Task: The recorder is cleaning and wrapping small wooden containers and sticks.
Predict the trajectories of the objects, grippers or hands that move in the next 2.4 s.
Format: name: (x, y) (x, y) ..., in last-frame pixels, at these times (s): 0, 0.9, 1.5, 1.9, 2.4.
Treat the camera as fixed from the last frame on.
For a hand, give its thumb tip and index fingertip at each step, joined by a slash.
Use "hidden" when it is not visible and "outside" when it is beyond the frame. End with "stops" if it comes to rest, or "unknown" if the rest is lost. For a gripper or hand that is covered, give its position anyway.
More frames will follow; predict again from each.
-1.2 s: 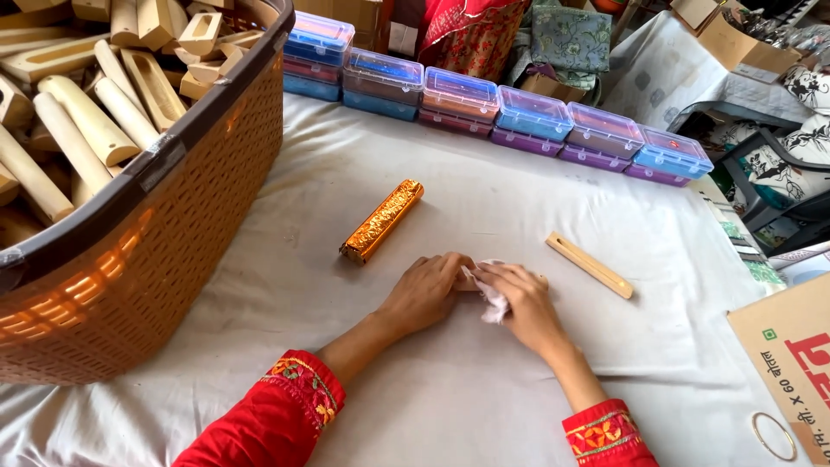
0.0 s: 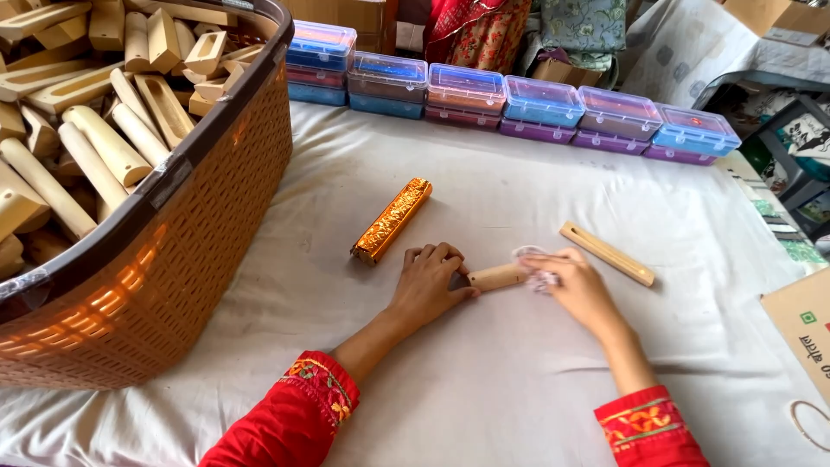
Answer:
white cleaning cloth: (537, 267) (489, 281) (488, 280) (523, 271) (542, 269)
light wooden stick container: (502, 275) (518, 271) (519, 269) (508, 275) (510, 273)
right hand: (541, 283)/(524, 258) (495, 298)/(474, 271) (496, 298)/(476, 279) (524, 281)/(506, 264) (546, 284)/(530, 260)

